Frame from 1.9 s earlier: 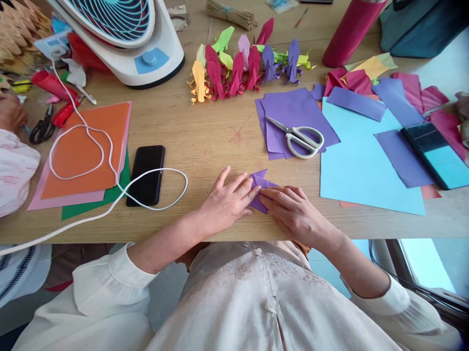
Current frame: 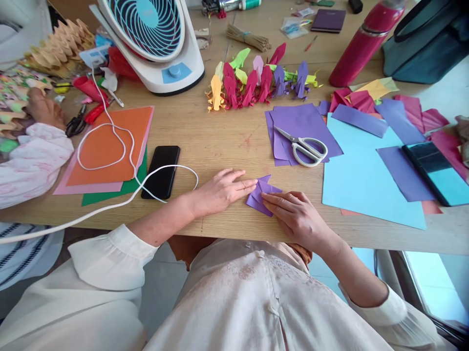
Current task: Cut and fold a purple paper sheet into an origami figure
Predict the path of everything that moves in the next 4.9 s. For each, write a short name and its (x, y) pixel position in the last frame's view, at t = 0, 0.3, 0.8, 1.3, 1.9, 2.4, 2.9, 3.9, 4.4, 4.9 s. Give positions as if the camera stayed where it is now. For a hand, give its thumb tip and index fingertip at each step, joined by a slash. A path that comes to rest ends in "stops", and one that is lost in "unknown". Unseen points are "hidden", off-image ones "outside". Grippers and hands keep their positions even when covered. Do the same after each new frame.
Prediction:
left hand: (234, 191)/(255, 189) (232, 190)/(254, 190) (234, 194)/(253, 193) (232, 195)/(252, 197) (231, 198)/(251, 198) (229, 197)/(251, 201) (226, 199)/(250, 206) (224, 198)/(245, 206) (228, 208)/(248, 207) (267, 182)/(259, 184)

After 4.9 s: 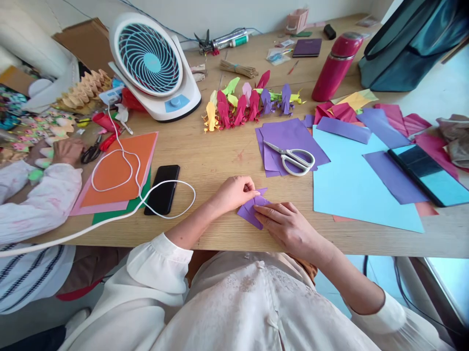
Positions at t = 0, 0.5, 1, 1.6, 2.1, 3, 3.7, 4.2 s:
folded purple origami paper: (254, 208) (257, 192) (248, 180) (249, 183) (249, 183) (246, 175) (246, 182) (248, 183)
left hand: (260, 193)/(253, 196) (261, 179)/(247, 182) (238, 161)/(239, 171) (240, 167)/(239, 176) (246, 168)/(240, 178) (242, 165)/(230, 177) (245, 166)/(232, 180) (247, 169)/(239, 180)
right hand: (269, 225)/(255, 220) (256, 185)/(260, 176) (240, 181)/(244, 181) (240, 185)/(249, 189) (240, 185)/(251, 189) (238, 188)/(264, 191) (249, 167)/(251, 170) (249, 170)/(254, 177)

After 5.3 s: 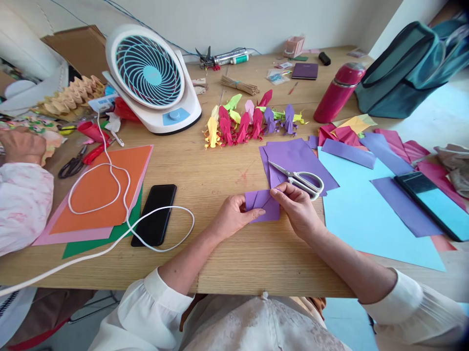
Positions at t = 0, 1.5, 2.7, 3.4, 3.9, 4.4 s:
folded purple origami paper: (263, 205) (267, 194) (269, 206) (267, 230) (267, 229) (266, 226)
left hand: (266, 212)/(266, 205) (258, 201)/(245, 209) (259, 204)/(247, 214) (258, 246)/(264, 242) (255, 239)/(258, 240) (257, 238)/(259, 240)
right hand: (273, 189)/(275, 198) (278, 184)/(279, 193) (284, 227)/(273, 220) (278, 248)/(273, 249) (276, 246)/(276, 249) (271, 242)/(273, 245)

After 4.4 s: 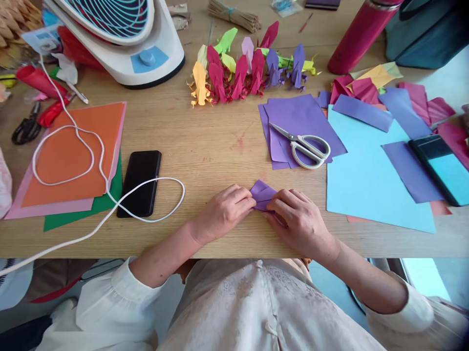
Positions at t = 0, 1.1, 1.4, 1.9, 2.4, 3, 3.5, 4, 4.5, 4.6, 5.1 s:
left hand: (253, 207)/(254, 209) (242, 197)/(245, 203) (247, 192)/(247, 199) (243, 198)/(245, 201) (242, 196)/(246, 201) (242, 195)/(248, 201) (246, 198)/(246, 203) (251, 199)/(247, 201) (253, 197)/(249, 198) (253, 196)/(249, 197) (249, 193)/(246, 193)
right hand: (268, 211)/(269, 214) (265, 213)/(271, 214) (266, 214)/(272, 214) (266, 212)/(270, 214) (269, 207)/(272, 210) (271, 201)/(272, 207) (270, 202)/(271, 208) (270, 202)/(273, 208) (274, 201)/(273, 207) stops

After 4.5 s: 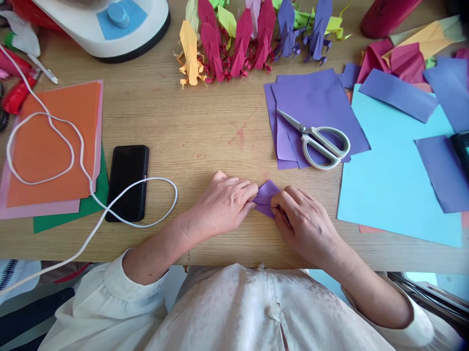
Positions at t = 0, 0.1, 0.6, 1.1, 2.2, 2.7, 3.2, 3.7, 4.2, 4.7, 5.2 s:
folded purple origami paper: (265, 198) (266, 197) (266, 197) (266, 197) (272, 198) (273, 197) (276, 202) (273, 196) (272, 201) (269, 202) (265, 205)
left hand: (254, 201)/(249, 202) (254, 200)/(250, 201) (249, 196)/(246, 195) (257, 196)/(254, 170) (256, 194)/(270, 168) (254, 239)/(267, 203) unknown
right hand: (277, 208)/(276, 214) (279, 208)/(275, 214) (281, 208)/(273, 213) (279, 207)/(273, 212) (286, 238)/(270, 220) (284, 236)/(273, 216) (295, 237)/(284, 221) (283, 243)/(273, 219) (278, 246)/(274, 220) (283, 241)/(276, 218) (282, 244)/(274, 222)

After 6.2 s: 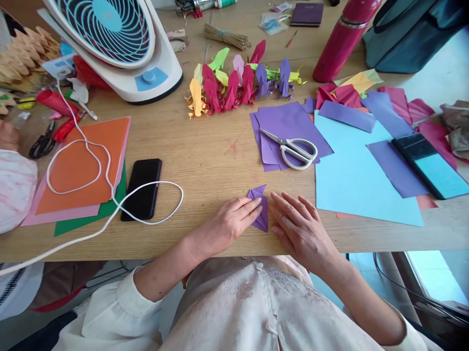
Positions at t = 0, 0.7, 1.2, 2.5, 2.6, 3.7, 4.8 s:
folded purple origami paper: (259, 207) (255, 215) (256, 219) (257, 222) (259, 225) (256, 170) (249, 167)
left hand: (249, 221)/(263, 208) (250, 236)/(262, 220) (252, 239)/(265, 225) (257, 241)/(264, 226) (263, 255)/(265, 229) (244, 170)/(255, 165) (247, 181)/(245, 177)
right hand: (276, 225)/(266, 207) (275, 242)/(262, 226) (276, 248)/(266, 239) (283, 255)/(269, 240) (284, 258)/(273, 245) (272, 178)/(264, 178) (267, 183)/(261, 176)

